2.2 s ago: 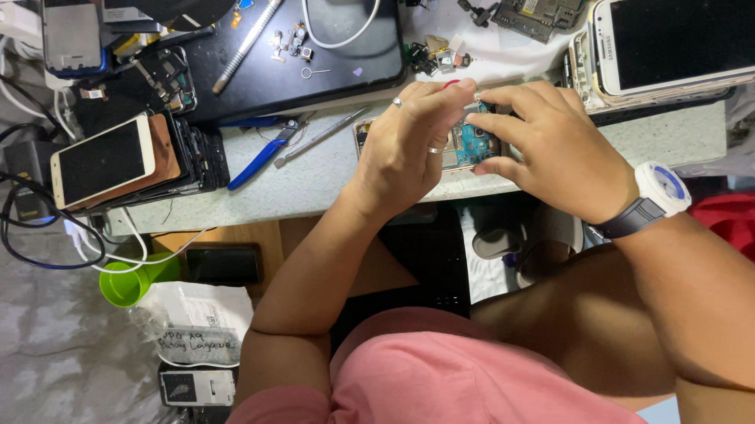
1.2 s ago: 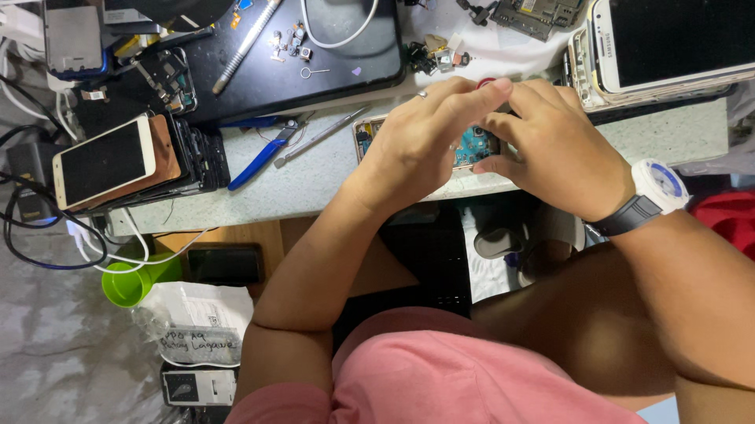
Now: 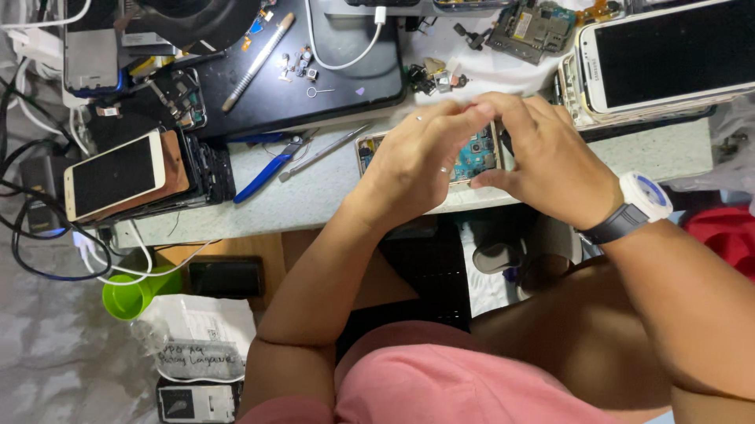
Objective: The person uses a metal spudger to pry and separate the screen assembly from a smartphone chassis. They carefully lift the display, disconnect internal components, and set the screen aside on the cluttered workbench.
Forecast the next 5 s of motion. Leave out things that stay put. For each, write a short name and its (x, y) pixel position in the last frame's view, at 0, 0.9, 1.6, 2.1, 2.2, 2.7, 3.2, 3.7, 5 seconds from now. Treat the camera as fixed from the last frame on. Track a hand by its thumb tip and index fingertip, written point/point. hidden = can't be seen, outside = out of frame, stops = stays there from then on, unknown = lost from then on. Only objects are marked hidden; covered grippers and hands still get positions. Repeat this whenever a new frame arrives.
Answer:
red-capped precision screwdriver: hidden (324, 143) (268, 165) hidden hidden hidden (286, 164) stops
metal spudger: (324, 152) (324, 152) (324, 152) (324, 152) (324, 152) (339, 136) (333, 105) (413, 169) (452, 193)
left hand: (471, 138)/(481, 107) (320, 144)/(271, 134) (282, 166)/(267, 177) (321, 157)/(321, 144) (324, 152)/(323, 138) (333, 139)/(340, 129) (354, 122)/(309, 76) (422, 170)/(416, 161) (455, 217)/(444, 231)
right hand: (478, 184)/(484, 99) (471, 188)/(476, 91) (480, 174)/(464, 119) (477, 178)/(461, 124) stops

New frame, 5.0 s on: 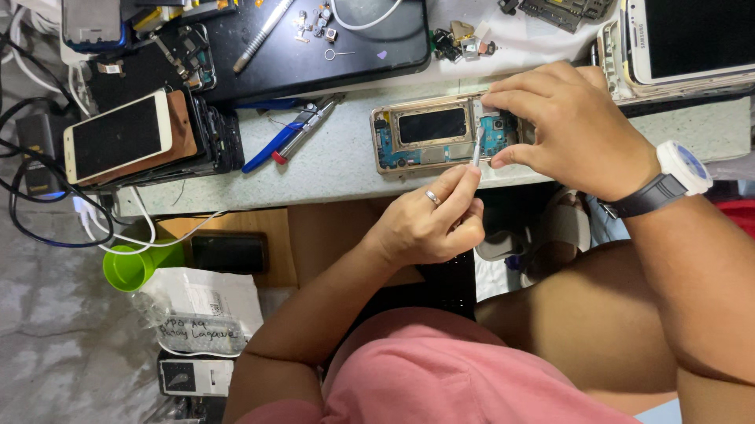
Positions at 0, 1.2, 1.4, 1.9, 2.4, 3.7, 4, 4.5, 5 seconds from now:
metal spudger: (473, 172) (459, 161) (474, 176) (439, 151) (474, 177) stops
opened gold smartphone chassis: (444, 133) (444, 133) (444, 133) (444, 133) (444, 133) (444, 133) (444, 133) (444, 133) (449, 117)
small silver shield plate: (485, 110) (485, 110) (485, 110) (485, 110) (485, 110) (485, 110) (485, 110) (485, 110) (496, 94)
left hand: (474, 198)/(462, 212) (454, 182)/(462, 183) (478, 201)/(462, 214) (445, 156)/(443, 148) (475, 210)/(456, 211) (475, 202)/(459, 216) (476, 201)/(461, 214) (476, 192)/(461, 211) (479, 190)/(467, 200)
right hand: (497, 166)/(489, 103) (496, 167)/(487, 102) (500, 164)/(485, 96) (498, 167)/(483, 96) (499, 165)/(484, 94) (504, 117)/(489, 92) (506, 116)/(493, 90) (510, 114)/(488, 87) (505, 115)/(482, 96)

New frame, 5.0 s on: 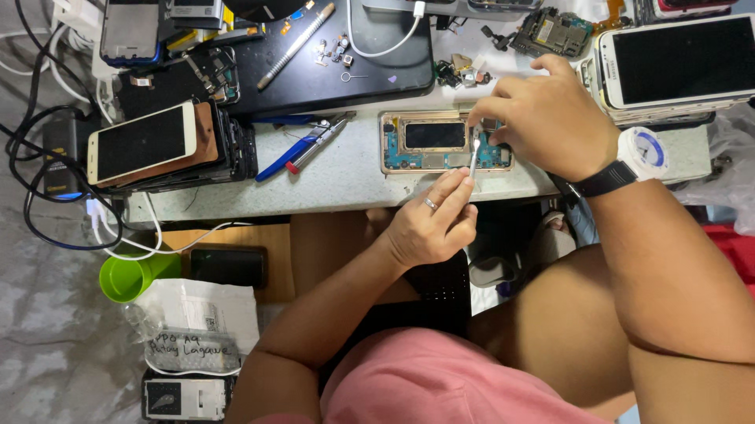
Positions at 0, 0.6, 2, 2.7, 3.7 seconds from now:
metal spudger: (470, 185) (469, 184) (473, 178) (475, 176) (424, 136)
small silver shield plate: (486, 124) (489, 118) (557, 26) (457, 75) (457, 75)
left hand: (473, 207)/(462, 215) (472, 205)/(462, 213) (479, 206)/(467, 211) (474, 206)/(471, 204) (406, 141)/(430, 134)
right hand: (494, 142)/(474, 126) (487, 132)/(476, 125) (585, 44)/(583, 47) (508, 78)/(504, 61) (490, 183)/(497, 136)

